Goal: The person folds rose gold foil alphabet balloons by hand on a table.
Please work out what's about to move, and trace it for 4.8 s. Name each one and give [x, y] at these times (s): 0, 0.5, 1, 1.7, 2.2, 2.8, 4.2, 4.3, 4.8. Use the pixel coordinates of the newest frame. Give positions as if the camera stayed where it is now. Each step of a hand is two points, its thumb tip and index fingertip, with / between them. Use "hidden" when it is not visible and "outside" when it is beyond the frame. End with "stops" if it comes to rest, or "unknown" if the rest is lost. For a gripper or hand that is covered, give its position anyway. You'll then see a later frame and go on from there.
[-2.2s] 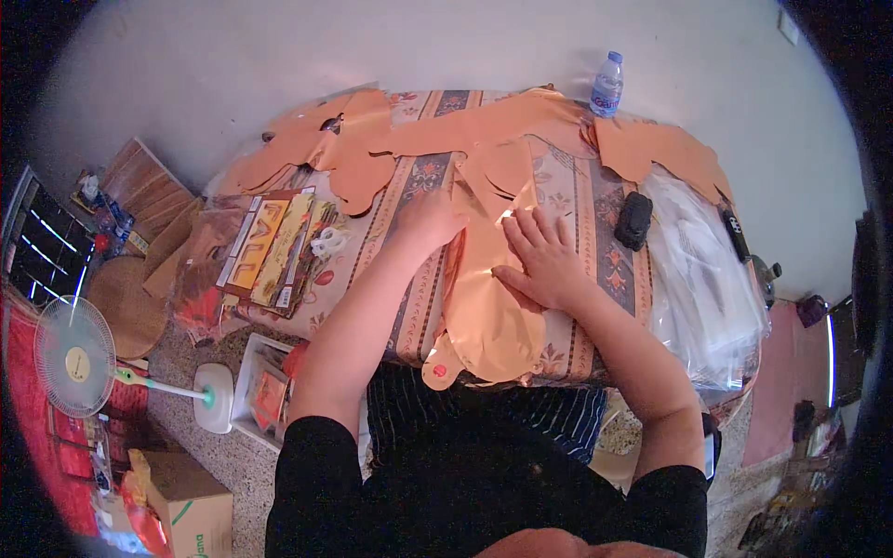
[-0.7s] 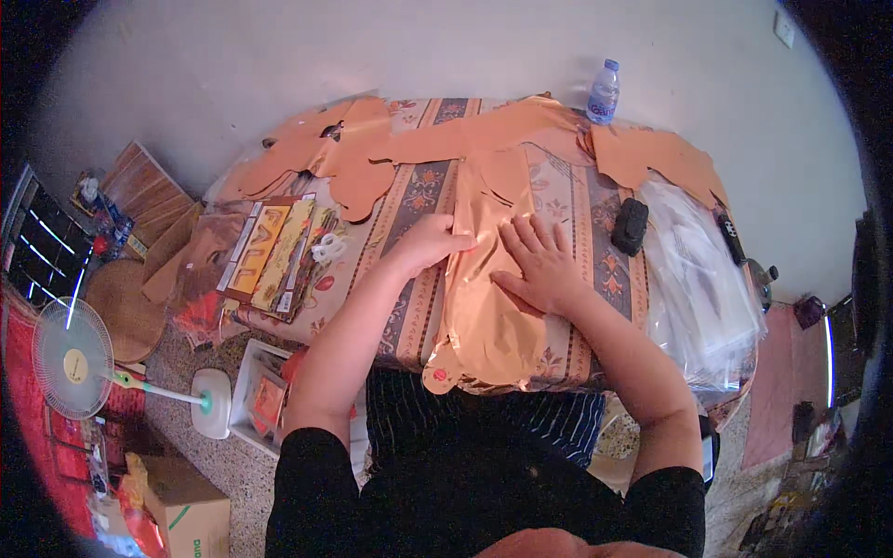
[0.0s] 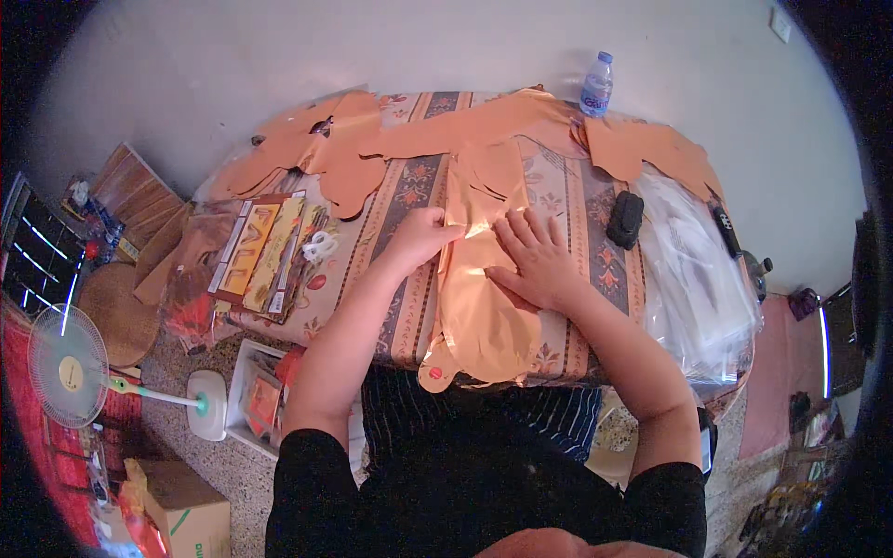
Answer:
rose gold foil letter balloon: [483, 271] [483, 272] [481, 272] [482, 272] [482, 276] [478, 280] [489, 262] [486, 232] [470, 224]
left hand: [463, 226]/[457, 230] [456, 239]/[446, 233] [459, 240]/[444, 244] [456, 232]/[449, 238] [453, 237]/[448, 242] [432, 309]/[451, 284] [446, 290]/[443, 286] [448, 268]/[444, 276] [441, 243]/[443, 256]
right hand: [492, 270]/[504, 218] [492, 270]/[505, 217] [491, 271]/[505, 218] [496, 264]/[507, 213] [498, 270]/[505, 221] [498, 282]/[492, 232] [524, 308]/[502, 262] [521, 297]/[501, 260] [507, 246]/[505, 246]

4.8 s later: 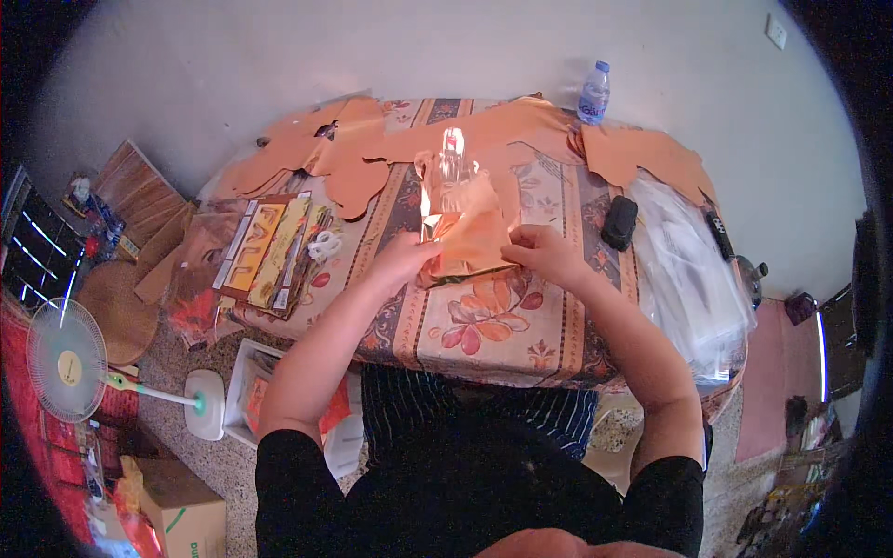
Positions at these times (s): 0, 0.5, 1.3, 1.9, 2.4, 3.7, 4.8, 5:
left hand: [441, 245]/[442, 257] [443, 248]/[444, 255] [438, 250]/[439, 239] [449, 297]/[455, 265] [452, 300]/[457, 267] [453, 306]/[457, 271] stops
right hand: [505, 248]/[502, 248] [497, 250]/[510, 257] [508, 257]/[512, 262] [508, 260]/[511, 265] [509, 264]/[510, 258] [507, 273]/[510, 245] stops

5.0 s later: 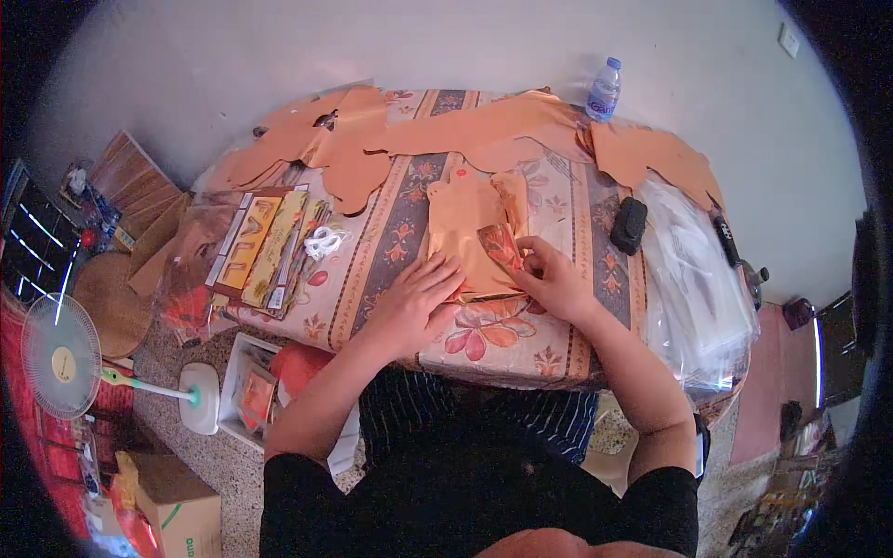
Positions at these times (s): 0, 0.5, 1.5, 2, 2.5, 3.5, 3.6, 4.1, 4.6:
right hand: [512, 269]/[514, 246] [512, 273]/[517, 248] [514, 275]/[514, 254] [516, 281]/[518, 264] [515, 283]/[516, 267] [518, 286]/[517, 255] [516, 291]/[513, 256] [518, 277]/[524, 232] [482, 308]/[484, 254]

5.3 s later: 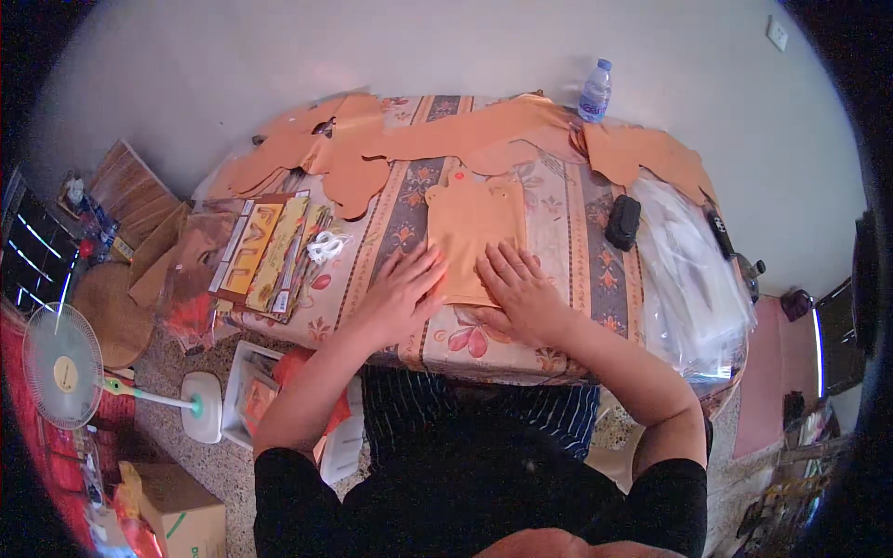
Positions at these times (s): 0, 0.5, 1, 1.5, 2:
right hand: [478, 312]/[484, 256] [509, 277]/[520, 227] [515, 285]/[515, 227] [519, 268]/[515, 224] [514, 276]/[511, 237]

